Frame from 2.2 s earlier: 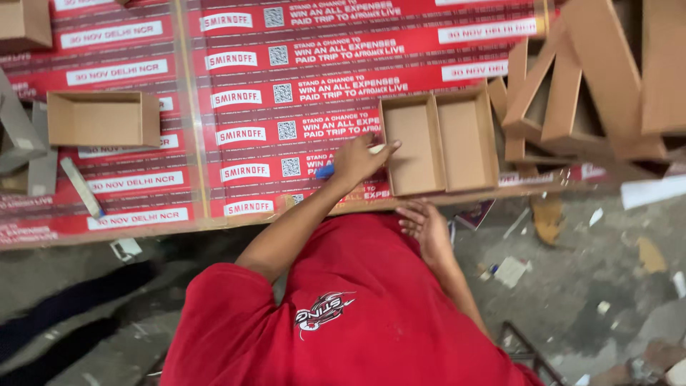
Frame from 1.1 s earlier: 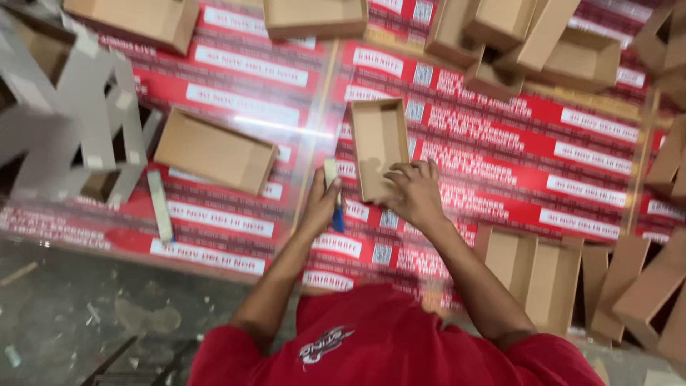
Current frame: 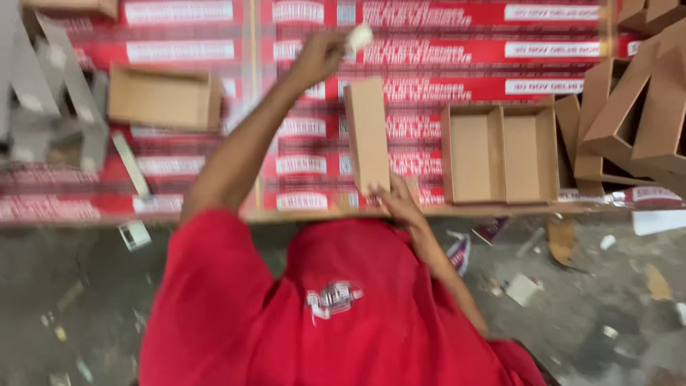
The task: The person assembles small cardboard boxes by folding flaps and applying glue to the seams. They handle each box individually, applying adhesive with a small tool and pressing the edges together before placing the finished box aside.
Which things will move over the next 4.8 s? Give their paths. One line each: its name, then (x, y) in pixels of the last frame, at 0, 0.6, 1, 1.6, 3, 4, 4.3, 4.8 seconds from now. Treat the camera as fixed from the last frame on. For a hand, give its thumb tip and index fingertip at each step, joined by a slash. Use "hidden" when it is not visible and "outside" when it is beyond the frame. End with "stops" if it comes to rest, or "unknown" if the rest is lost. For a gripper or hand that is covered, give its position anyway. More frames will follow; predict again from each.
cream flat tool with blue end: (341, 45) (373, 130) (366, 150) (364, 36) (341, 92) (395, 103) (398, 141) (355, 130)
open brown cardboard box: (367, 135) (390, 140) (391, 113) (389, 115) (380, 138) (389, 143) (397, 132) (385, 125)
left hand: (350, 56)/(353, 57) (367, 137)/(391, 115) (364, 155)/(381, 142) (364, 40)/(369, 42) (344, 108)/(352, 94) (408, 121)/(422, 107) (409, 157)/(415, 154) (366, 121)/(368, 113)
right hand: (374, 184)/(372, 166) (383, 174)/(386, 156) (374, 177)/(377, 164) (387, 171)/(387, 160) (438, 122)/(415, 120) (371, 189)/(433, 149) (377, 183)/(436, 153) (410, 147)/(404, 132)

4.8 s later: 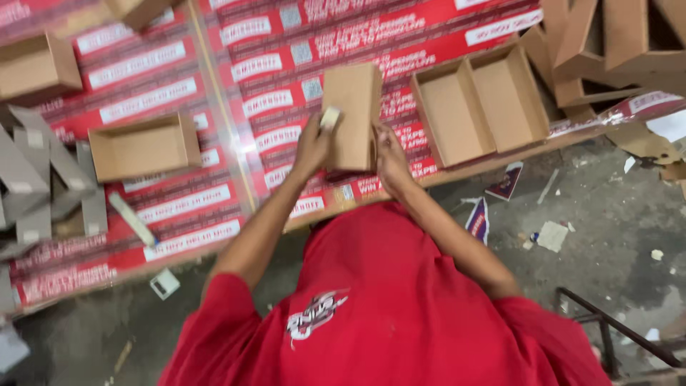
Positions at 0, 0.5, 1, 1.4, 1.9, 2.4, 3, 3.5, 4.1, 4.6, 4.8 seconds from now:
cream flat tool with blue end: (324, 131) (386, 141) (378, 143) outside outside (314, 162) (295, 88) (314, 145) (315, 172) (278, 136) (291, 179)
open brown cardboard box: (350, 118) (519, 84) (527, 88) (516, 106) stops
open brown cardboard box: hidden hidden hidden outside outside (309, 88) (344, 126) (324, 150) (322, 139) (332, 129) (328, 138)
left hand: (331, 119)/(332, 110) (391, 123)/(395, 121) (385, 123)/(386, 124) outside outside (304, 121)/(319, 127) (317, 83)/(318, 75) (332, 152)/(333, 136) (335, 162)/(329, 151) (296, 132)/(300, 113) (304, 172)/(314, 148)
right hand: (380, 134)/(373, 119) (490, 106)/(496, 78) (490, 105)/(513, 78) (460, 114)/(483, 84) (461, 101)/(469, 84) (324, 144)/(333, 136) (369, 171)/(365, 159) (351, 181)/(348, 168) (359, 164)/(348, 158) (346, 171)/(352, 157) (334, 169)/(339, 147)

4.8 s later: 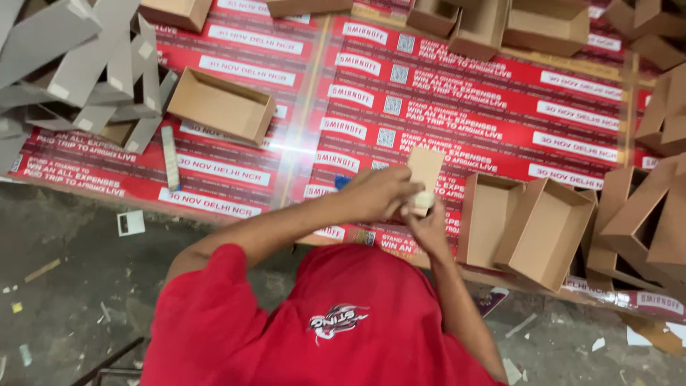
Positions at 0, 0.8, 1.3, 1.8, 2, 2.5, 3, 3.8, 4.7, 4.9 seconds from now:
cream flat tool with blue end: (388, 193) (393, 204) (394, 127) (390, 207) (389, 205) (408, 103) (404, 200) (409, 162) (407, 155) (381, 226)
open brown cardboard box: (422, 180) (411, 186) (420, 174) (408, 168) (408, 170) (414, 176) (437, 189) (427, 183) (422, 184) (414, 177)
left hand: (405, 194)/(425, 181) (408, 212)/(424, 199) (414, 136)/(421, 124) (403, 215)/(417, 203) (399, 216)/(411, 204) (415, 101)/(420, 97) (413, 210)/(431, 199) (435, 161)/(428, 150) (416, 165)/(416, 163) (398, 237)/(399, 225)
right hand: (405, 206)/(415, 192) (406, 214)/(413, 192) (412, 204)/(418, 186) (401, 219)/(401, 214) (398, 227)/(396, 220) (400, 217)/(403, 203) (413, 216)/(418, 203) (408, 221)/(410, 211) (383, 222)/(439, 215) (392, 215)/(446, 208)

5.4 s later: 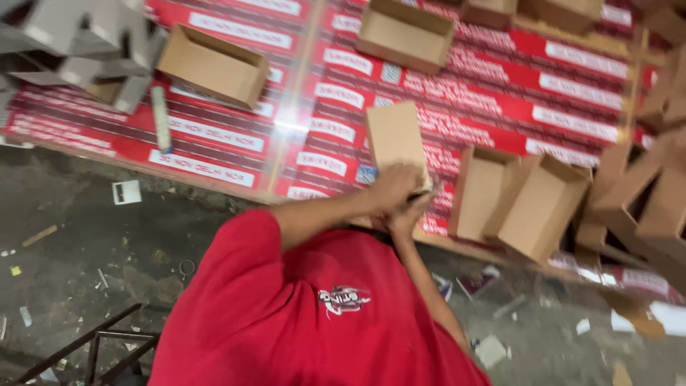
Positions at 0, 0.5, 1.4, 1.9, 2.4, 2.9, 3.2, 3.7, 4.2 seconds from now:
cream flat tool with blue end: (394, 180) (344, 148) (344, 148) (344, 148) (344, 148) (344, 148) (344, 148) (331, 122) (376, 85)
open brown cardboard box: (398, 145) (450, 181) (499, 162) (493, 179) (490, 185) (498, 179) stops
open brown cardboard box: (405, 35) (405, 35) (405, 35) (405, 35) (405, 35) (422, 59) (416, 126) (407, 117) (397, 137)
left hand: (418, 192)/(419, 181) (402, 160)/(394, 145) (456, 166)/(457, 161) (455, 187)/(451, 179) (461, 171)/(441, 165) (402, 77)/(408, 76) (376, 154)/(395, 137) (336, 132)/(331, 117) (384, 90)/(392, 71)
right hand: (390, 187)/(444, 179) (473, 212)/(454, 190) (515, 211)/(530, 211) (503, 198)/(511, 198) (529, 207)/(541, 205) (492, 324)/(486, 282) (474, 319)/(471, 268) (415, 170)/(415, 166) (393, 188)/(401, 166)

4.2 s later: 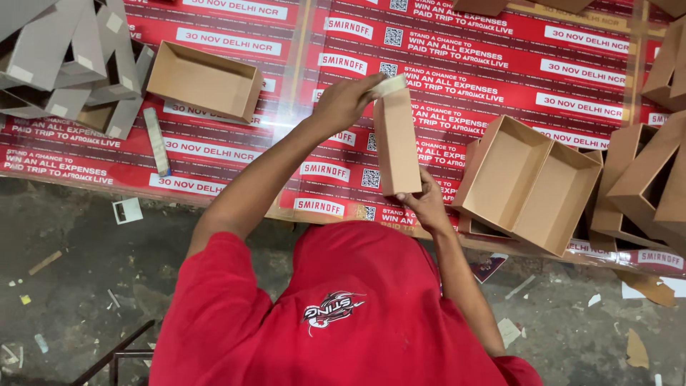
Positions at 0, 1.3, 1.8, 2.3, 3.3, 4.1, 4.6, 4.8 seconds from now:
cream flat tool with blue end: (370, 94) (392, 120) (411, 171) (379, 121) (391, 83) (399, 110) (395, 182) (403, 175)
open brown cardboard box: (397, 143) (401, 147) (420, 142) (401, 124) (405, 131) (417, 156) (406, 146) (413, 146)
left hand: (377, 95)/(384, 74) (394, 122)/(407, 102) (410, 170)/(427, 154) (378, 131)/(394, 115) (395, 87)/(405, 71) (390, 119)/(408, 101) (397, 182)/(415, 167) (395, 181)/(415, 167)
right hand: (397, 193)/(403, 168) (400, 183)/(403, 168) (423, 177)/(423, 162) (388, 184)/(390, 172) (394, 189)/(395, 178) (408, 188)/(412, 172) (393, 199)/(396, 189) (399, 197)/(402, 187)

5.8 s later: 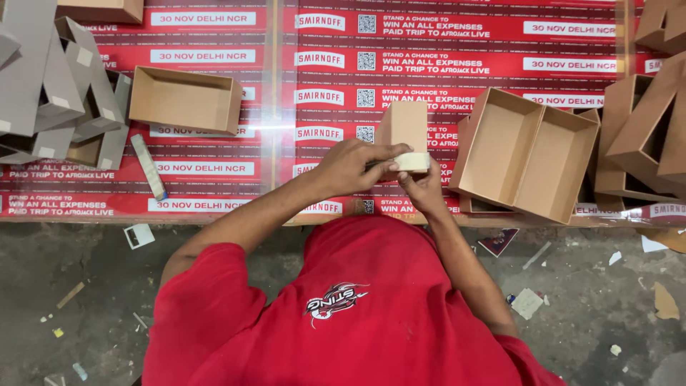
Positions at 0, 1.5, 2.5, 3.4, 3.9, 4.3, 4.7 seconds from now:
cream flat tool with blue end: (386, 164) (345, 160) (390, 134) (374, 176) (318, 107) (318, 140) (332, 165)
open brown cardboard box: (403, 135) (380, 133) (379, 132) (383, 114) (372, 138) (375, 138) (366, 121)
left hand: (390, 166)/(409, 146) (355, 164)/(365, 153) (406, 143)/(408, 136) (374, 170)/(378, 161) (318, 109)/(329, 93) (320, 144)/(331, 126) (333, 172)/(332, 157)
right hand: (401, 173)/(405, 157) (370, 192)/(395, 131) (391, 185)/(405, 165) (380, 121)/(401, 100) (373, 137)/(379, 111) (372, 132)/(380, 109) (370, 118)/(386, 97)

